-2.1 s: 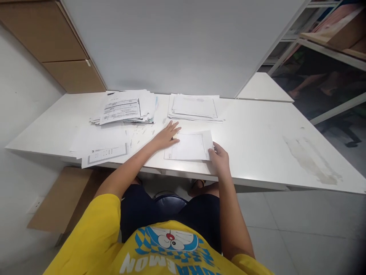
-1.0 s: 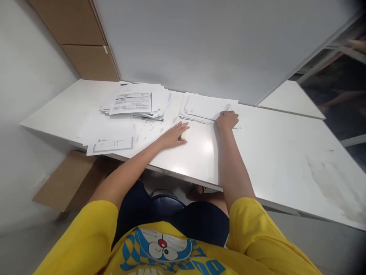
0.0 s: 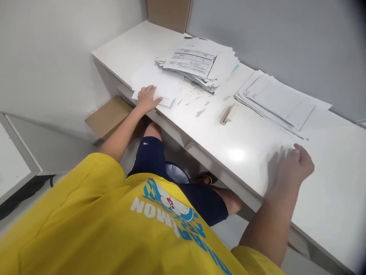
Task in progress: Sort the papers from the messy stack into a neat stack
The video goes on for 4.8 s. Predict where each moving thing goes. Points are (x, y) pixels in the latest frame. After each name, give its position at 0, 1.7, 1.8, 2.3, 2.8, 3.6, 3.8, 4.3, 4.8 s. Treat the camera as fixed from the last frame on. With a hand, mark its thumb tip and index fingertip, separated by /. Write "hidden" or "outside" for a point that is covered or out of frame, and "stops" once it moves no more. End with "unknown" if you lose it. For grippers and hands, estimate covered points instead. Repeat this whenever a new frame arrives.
blank white sheets: (156, 84) (199, 97) (197, 94) (166, 94) (130, 91) (185, 112) (224, 103) (243, 132) (238, 138)
left hand: (165, 98)/(158, 86) (178, 101)/(178, 105) (176, 98)/(178, 101) (140, 92)/(150, 90) (111, 94)/(120, 89) (155, 102)/(159, 97) (179, 96)/(184, 93) (216, 123)/(215, 112) (219, 116)/(224, 101)
right hand: (292, 153)/(291, 144) (190, 158)/(182, 155) (189, 156)/(182, 153) (187, 149)/(184, 149) (188, 134)/(188, 131) unknown

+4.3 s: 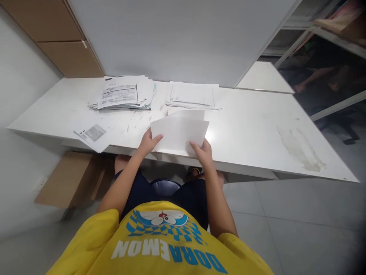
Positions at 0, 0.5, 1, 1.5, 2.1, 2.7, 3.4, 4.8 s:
blank white sheets: (179, 134) (182, 138) (184, 142) (185, 135) (187, 131) (197, 94) (192, 92) (194, 91)
left hand: (165, 134)/(161, 126) (166, 127)/(163, 115) (169, 132)/(174, 115) (172, 123)/(178, 117) (174, 124)/(180, 119) (175, 127)/(177, 115) (174, 127)/(175, 118) (129, 181)/(134, 176)
right hand: (192, 140)/(192, 136) (201, 139)/(200, 136) (203, 138)/(201, 137) (204, 134)/(203, 135) (206, 134)/(205, 133) (214, 100)/(215, 96) (195, 102)/(198, 99) (203, 102)/(204, 99)

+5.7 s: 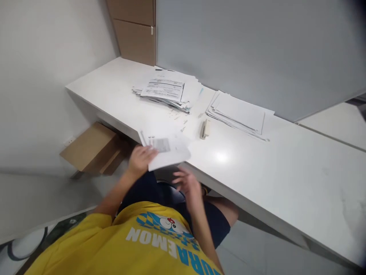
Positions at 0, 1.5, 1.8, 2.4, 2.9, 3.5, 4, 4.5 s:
sheets with grey text block: (165, 147) (212, 167) (205, 154) (209, 161) (219, 138) (215, 143) (213, 158) (222, 153)
certificate sheet with grey border: hidden (204, 182) (250, 181) (311, 182) stops
left hand: (155, 158)/(160, 153) (181, 156)/(180, 153) (176, 145)/(174, 146) (176, 157)/(177, 149) (185, 136)/(184, 134) (189, 137)/(191, 129) (185, 149)/(185, 132) (201, 139)/(209, 127)
right hand: (194, 171)/(186, 166) (216, 182)/(220, 177) (265, 190)/(262, 189) (261, 199)/(239, 193) (240, 159)/(236, 154) (244, 157)/(239, 147) (234, 171)/(229, 166) (244, 164)/(240, 160)

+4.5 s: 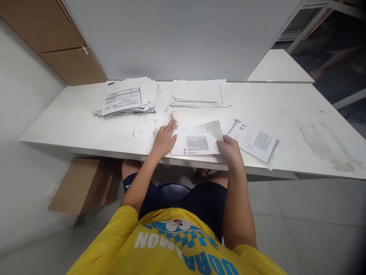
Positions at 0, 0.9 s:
sheets with grey text block: (197, 141) (228, 130)
right hand: (217, 141)/(214, 139) (239, 141)/(241, 144)

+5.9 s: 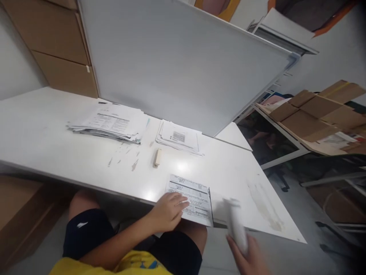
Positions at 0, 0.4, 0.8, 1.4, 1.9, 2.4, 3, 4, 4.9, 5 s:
certificate sheet with grey border: (236, 223) (185, 193) (184, 203) (182, 209) (182, 211) (172, 205) (189, 199) (187, 194) (174, 186) (175, 187)
form with dark table lines: (191, 199) (204, 203) (203, 198) (168, 180) (164, 193) (162, 178) hidden hidden hidden hidden
left hand: (182, 213)/(192, 204) (171, 216)/(177, 207) (157, 214)/(175, 207) (160, 220)/(177, 204) (170, 199)/(166, 183) unknown
right hand: (225, 229)/(227, 223) (176, 210)/(184, 197) (189, 223)/(183, 203) (194, 225)/(188, 206) (192, 227)/(186, 206) (181, 224)/(177, 200) (207, 196)/(213, 185) (207, 198)/(206, 197) (194, 187)/(195, 187) (195, 187)/(195, 187)

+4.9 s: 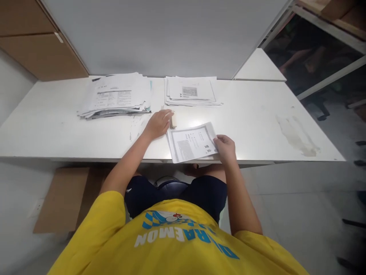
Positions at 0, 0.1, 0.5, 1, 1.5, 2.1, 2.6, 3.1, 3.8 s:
certificate sheet with grey border: (193, 143) (194, 144) (195, 138) (193, 139) (197, 141) (246, 116) (189, 91) (191, 95) (192, 96)
small cream stapler: (173, 121) (174, 123) (175, 122) hidden hidden (174, 128) (179, 126) (180, 128) (180, 133)
left hand: (170, 123)/(174, 117) (172, 125)/(177, 117) (173, 123)/(178, 115) (186, 110)/(179, 107) (191, 115)/(183, 113) (175, 118)/(169, 113) (183, 129)/(181, 119) (185, 131)/(182, 120) (141, 118)/(135, 105)
right hand: (213, 139)/(214, 139) (214, 139)/(214, 139) (217, 138)/(216, 136) (216, 138)/(212, 135) (219, 139)/(214, 136) (265, 133)/(265, 128) (210, 91)/(208, 87) (200, 106)/(199, 108) (204, 126)/(199, 123)

